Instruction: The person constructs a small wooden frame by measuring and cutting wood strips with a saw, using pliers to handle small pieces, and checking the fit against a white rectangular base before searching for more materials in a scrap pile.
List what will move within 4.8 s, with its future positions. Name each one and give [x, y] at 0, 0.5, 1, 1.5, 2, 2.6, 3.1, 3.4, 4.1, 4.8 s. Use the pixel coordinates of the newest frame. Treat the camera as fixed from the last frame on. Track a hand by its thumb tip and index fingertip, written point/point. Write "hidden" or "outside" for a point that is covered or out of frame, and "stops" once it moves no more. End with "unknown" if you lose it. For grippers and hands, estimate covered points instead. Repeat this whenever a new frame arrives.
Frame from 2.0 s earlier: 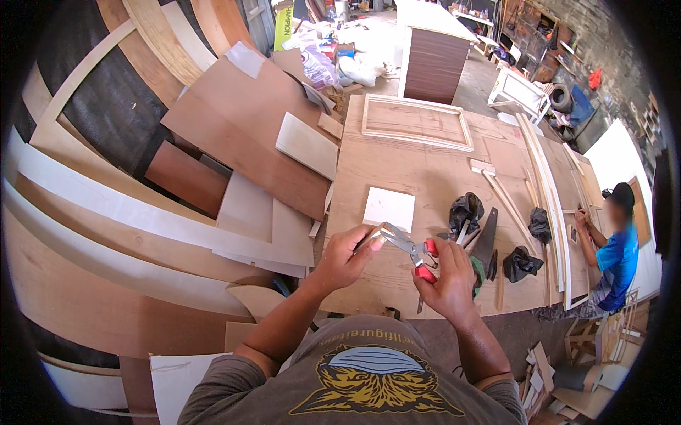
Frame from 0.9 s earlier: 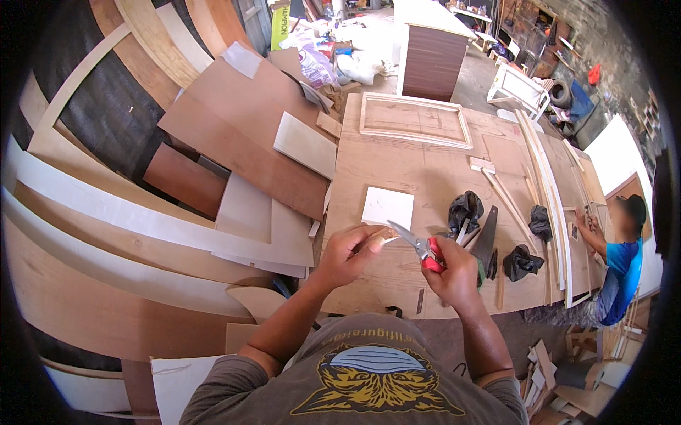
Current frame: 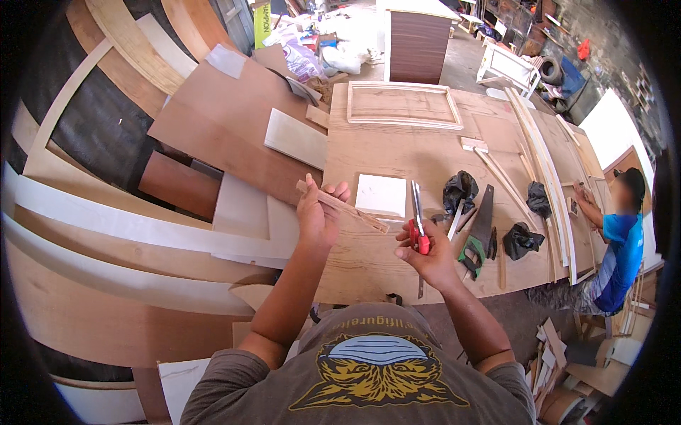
red-handled shears: [418, 224] [423, 210] [418, 213] [410, 254] [395, 260] stops
short wood strip with a white face: [343, 207] [352, 218] [355, 234] [351, 242] [371, 215] [381, 185] [381, 183] [381, 182] [389, 184] [386, 185]
left hand: [308, 179]/[322, 182] [320, 195]/[311, 196] [378, 234]/[380, 221] [358, 249]/[354, 237] [374, 217]/[374, 209] [389, 190]/[389, 185] [389, 189]/[390, 184] [388, 188]/[389, 182] [379, 187]/[380, 180] [362, 190]/[359, 181]
right hand: [399, 249]/[405, 228] [399, 224]/[405, 220] [411, 215]/[402, 224] [402, 263]/[420, 258] [387, 267]/[409, 251] [405, 207]/[413, 199] [401, 192]/[405, 186] [399, 193]/[403, 187] [406, 189]/[409, 188] [409, 192]/[410, 185]

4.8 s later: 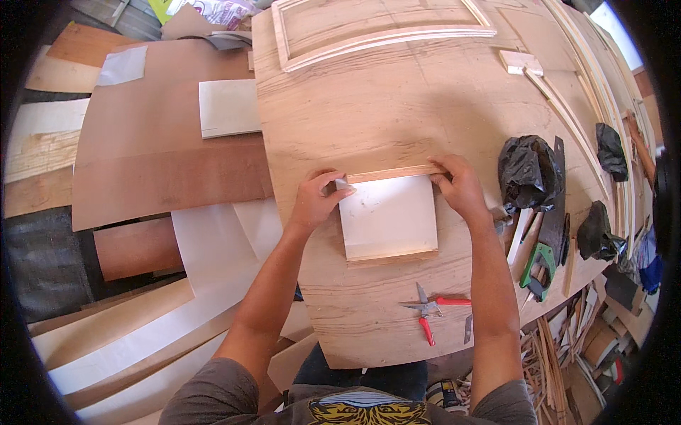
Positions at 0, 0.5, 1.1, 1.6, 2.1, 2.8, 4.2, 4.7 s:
short wood strip with a white face: [392, 173] [389, 171] [389, 171] [390, 171] [387, 171] [385, 180] [374, 169] [374, 171]
left hand: [351, 192]/[342, 175] [354, 186]/[346, 171] [356, 185]/[348, 172] [355, 184]/[349, 173] [351, 184]/[345, 170] [414, 159]/[405, 159] [404, 163]/[392, 161] [407, 166]/[394, 164]
right hand: [436, 177]/[435, 161] [431, 174]/[429, 161] [433, 173]/[431, 160] [431, 173]/[430, 159] [428, 173]/[427, 159] [419, 171]/[416, 160] [522, 277]/[532, 274] [508, 270]/[515, 265]

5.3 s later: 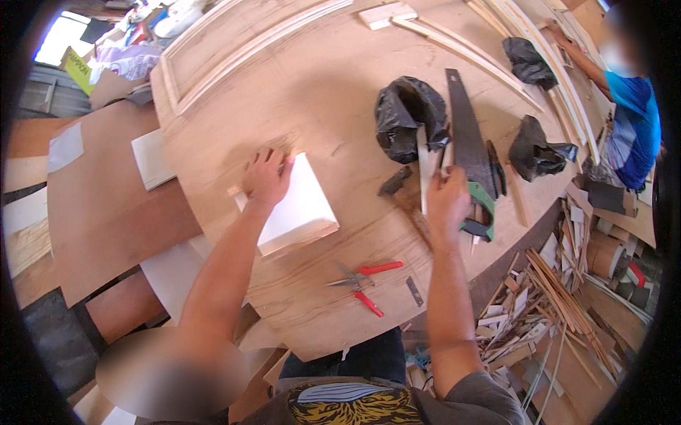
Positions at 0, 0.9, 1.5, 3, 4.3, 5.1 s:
black pencil: [444, 157] [330, 178] [317, 172] [323, 173] [316, 172] [441, 157]
left hand: [290, 158]/[280, 160] [295, 155]/[284, 156] [296, 154]/[285, 158] [294, 155]/[283, 157] [294, 155]/[281, 158] [293, 142]/[282, 146]
right hand: [439, 175]/[448, 173] [336, 201]/[340, 190] [322, 188]/[326, 187] [330, 190]/[333, 185] [322, 187]/[323, 187] [449, 175]/[453, 165]

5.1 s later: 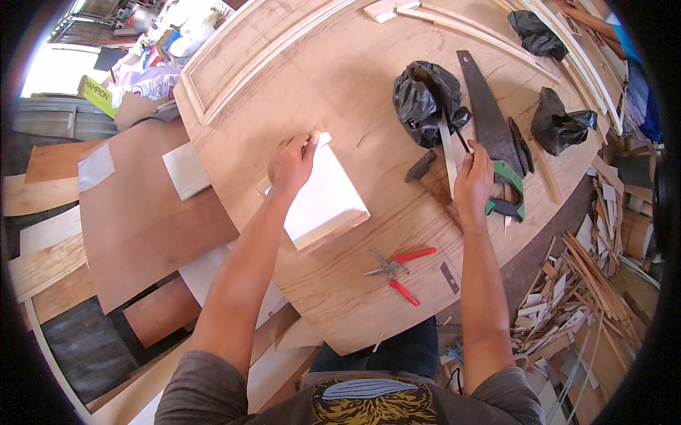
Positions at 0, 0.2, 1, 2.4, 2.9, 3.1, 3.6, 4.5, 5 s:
short wood strip with a white face: [295, 164] [310, 166] [397, 188] [407, 284] [409, 279] stops
hand saw with a green handle: [492, 132] [492, 132] [500, 137] [434, 335] [439, 324] [433, 323] [431, 328] [425, 332] [428, 333]
black pencil: [461, 138] [485, 135] [461, 147] stops
left hand: [316, 139]/[307, 145] [336, 138]/[322, 152] [422, 170]/[404, 181] [419, 300]/[426, 294] [455, 283]/[465, 261] [455, 283]/[465, 261] [454, 282]/[464, 260] [448, 286]/[465, 267] [446, 281]/[465, 266]
right hand: [471, 155]/[474, 145] [486, 155]/[488, 144] [488, 200]/[499, 192] [407, 348]/[411, 353] [389, 354]/[394, 357] [384, 353]/[389, 356] [384, 357]/[385, 362] [374, 361]/[381, 363] [377, 360]/[382, 365]

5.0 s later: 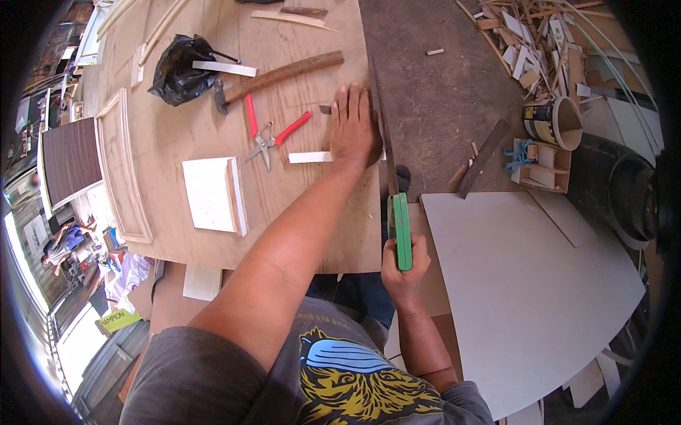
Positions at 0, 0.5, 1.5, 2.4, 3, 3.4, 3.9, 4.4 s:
hand saw with a green handle: [390, 167] [389, 164] [390, 163] [393, 146] [391, 132] [389, 146] [388, 139] [389, 131]
right hand: [391, 242]/[398, 240] [391, 238]/[399, 239] [391, 236]/[399, 232] [395, 218]/[403, 214] [396, 206]/[403, 201] [394, 213]/[402, 211] [393, 215]/[400, 214] [392, 208]/[398, 206]

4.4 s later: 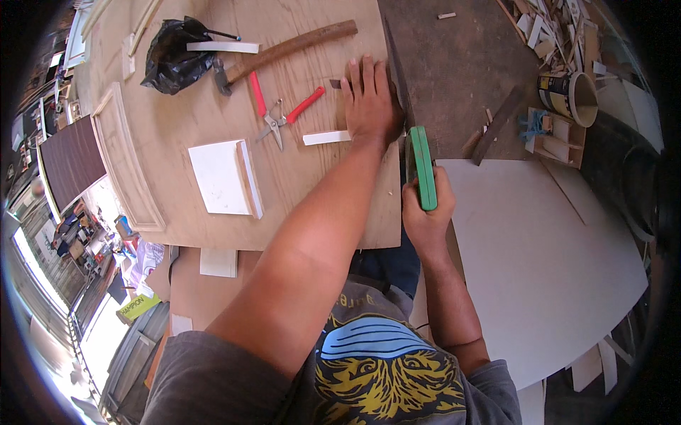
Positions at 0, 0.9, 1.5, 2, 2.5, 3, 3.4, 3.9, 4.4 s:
hand saw with a green handle: [408, 108] [408, 103] [406, 107] [408, 114] [409, 132] [407, 104] [409, 132] [406, 105] [408, 107]
right hand: [413, 190]/[419, 188] [414, 183]/[421, 179] [412, 192]/[420, 193] [408, 194]/[412, 186] [411, 200]/[421, 200] [414, 188]/[420, 187] [415, 202]/[423, 201] [413, 189]/[423, 188] [414, 188]/[424, 190]

